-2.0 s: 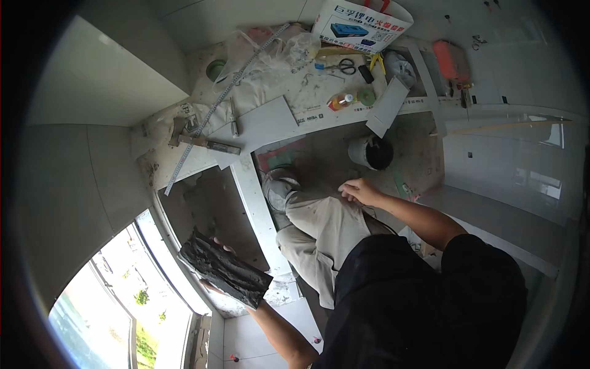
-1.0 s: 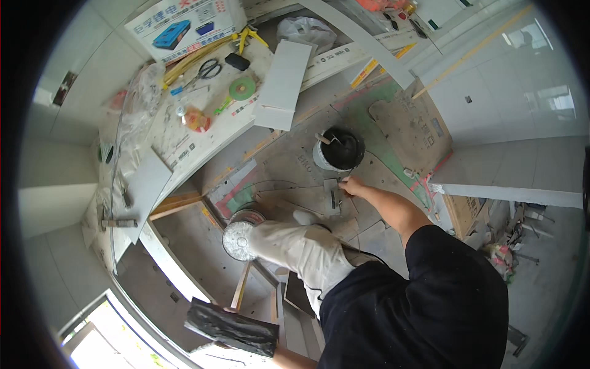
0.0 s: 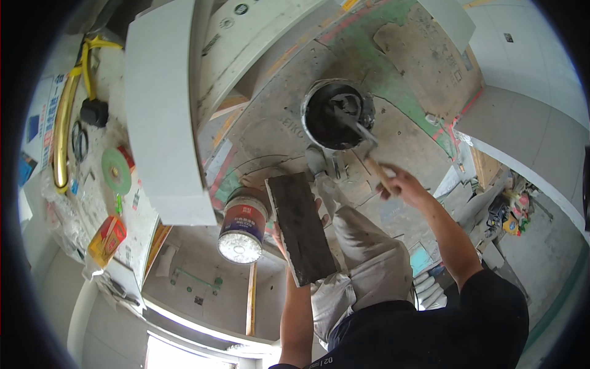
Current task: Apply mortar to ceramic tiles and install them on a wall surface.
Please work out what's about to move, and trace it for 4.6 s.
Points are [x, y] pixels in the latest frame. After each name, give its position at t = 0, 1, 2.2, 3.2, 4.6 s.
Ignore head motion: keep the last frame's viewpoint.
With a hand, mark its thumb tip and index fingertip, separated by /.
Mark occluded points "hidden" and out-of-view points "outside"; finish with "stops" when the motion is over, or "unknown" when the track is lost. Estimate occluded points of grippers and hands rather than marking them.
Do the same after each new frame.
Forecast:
narrow white ceramic tile: [301, 228] [289, 192] [299, 179] [295, 157] [315, 161]
wooden-handled mortar trowel: [358, 132] [334, 125] [339, 117] [348, 203] [374, 175]
left hand: [274, 222]/[294, 194] [269, 184]/[288, 167] [278, 171]/[297, 155] [270, 149]/[289, 130] [288, 159]/[322, 136]
right hand: [385, 178]/[377, 166] [341, 130]/[341, 144] [339, 129]/[348, 131] [344, 239]/[348, 234] [392, 196]/[387, 206]

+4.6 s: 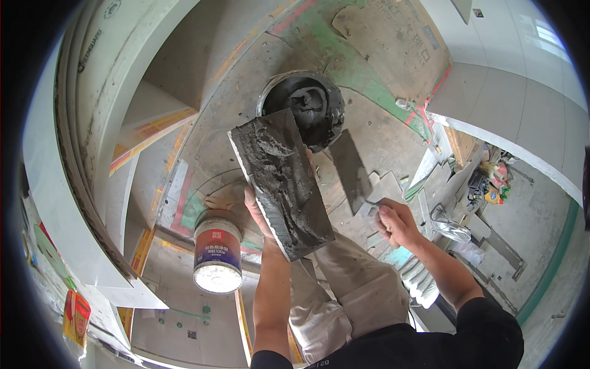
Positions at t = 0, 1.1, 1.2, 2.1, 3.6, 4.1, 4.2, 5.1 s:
narrow white ceramic tile: [281, 183] [295, 206] [294, 208] [293, 214] [284, 198] [300, 192] [304, 192] [310, 209]
wooden-handled mortar trowel: [355, 179] [335, 132] [336, 158] [323, 177] [342, 229] [351, 221] [351, 190] [364, 143]
left hand: [243, 188]/[285, 146] [268, 202]/[305, 176] [264, 199]/[302, 177] [266, 196]/[295, 180] [250, 187]/[285, 163] [267, 184]/[302, 168] [264, 187]/[298, 172] [285, 203]/[320, 189]
right hand: [382, 206]/[377, 216] [364, 162]/[373, 170] [375, 178]/[379, 194] [355, 185]/[370, 179] [376, 237]/[382, 237] [378, 236]/[385, 228] [380, 217]/[389, 209] [380, 170]/[388, 177]

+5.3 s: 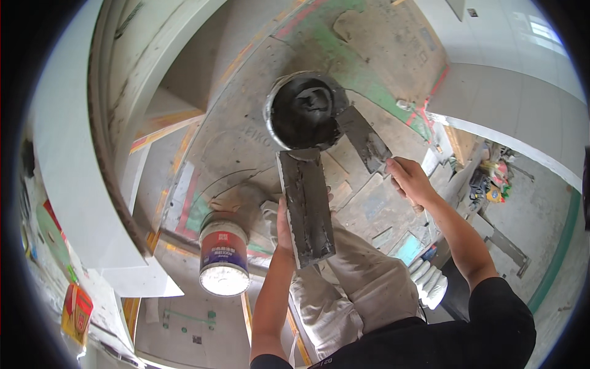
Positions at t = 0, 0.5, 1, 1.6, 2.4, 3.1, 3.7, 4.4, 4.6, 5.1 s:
narrow white ceramic tile: [306, 208] [279, 211] [269, 238] [283, 339] outside outside hidden hidden hidden hidden
wooden-handled mortar trowel: [368, 143] [321, 134] [350, 139] [336, 162] hidden hidden hidden hidden hidden hidden
left hand: [279, 197]/[316, 183] [248, 209]/[285, 183] [237, 243]/[262, 213] [264, 348]/[264, 326] outside outside unknown
right hand: [388, 160]/[390, 178] [332, 140]/[336, 154] [364, 166]/[367, 158] [348, 195]/[348, 194] [217, 329]/[216, 320] unknown

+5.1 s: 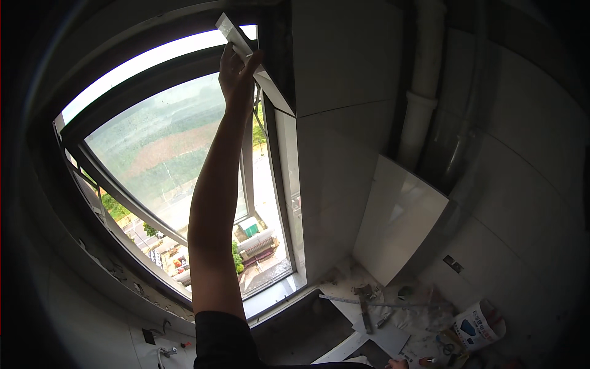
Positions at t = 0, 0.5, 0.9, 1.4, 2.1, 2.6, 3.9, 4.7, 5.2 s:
narrow white ceramic tile: [255, 66] [259, 64] [266, 61] [279, 51] [283, 51] [285, 55] [290, 79] [281, 59] [282, 59]
left hand: [262, 53]/[232, 43] [268, 55]/[239, 44] [274, 54]/[245, 42] [288, 44]/[262, 40] [295, 47]/[279, 35] [299, 41]/[282, 21] [293, 38]/[281, 15] [293, 37]/[282, 13] [294, 32]/[282, 12]
right hand: [387, 359]/[386, 363] [386, 366]/outside [386, 365]/outside [389, 353]/[386, 358] [389, 338]/[389, 342] [353, 169]/[360, 152] [327, 148]/[342, 128] [324, 150]/[339, 130] [322, 149]/[338, 129]

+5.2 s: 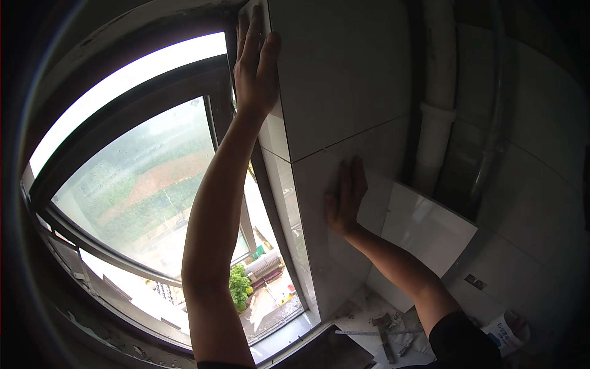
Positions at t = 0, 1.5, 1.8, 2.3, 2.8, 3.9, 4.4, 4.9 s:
narrow white ceramic tile: [267, 78] [266, 140] [280, 136] [268, 91] stops
left hand: [277, 35]/[259, 10] [285, 59]/[259, 23] [309, 50]/[272, 53] outside outside outside outside outside
right hand: [328, 194]/[347, 165] [332, 196]/[352, 164] [335, 198]/[350, 170] [364, 313]/[363, 314] outside outside outside outside

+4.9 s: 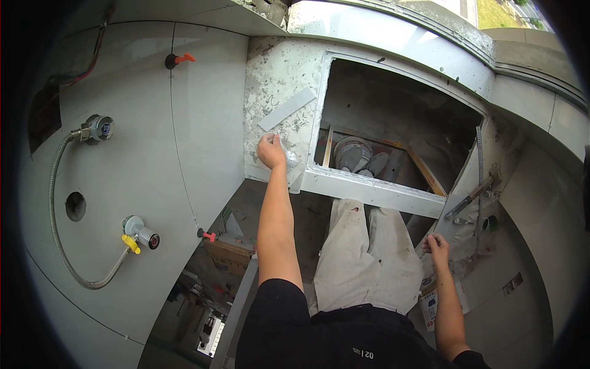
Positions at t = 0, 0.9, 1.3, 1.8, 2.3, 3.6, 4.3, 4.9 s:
small tile spacer: hidden [394, 188] [471, 214] [578, 262] hidden hidden hidden hidden
left hand: [276, 134]/[273, 134] [401, 189]/[401, 189] [481, 234]/[480, 225] unknown
right hand: [430, 234]/[426, 235] [432, 216]/[422, 214] [484, 235]/[478, 228] unknown

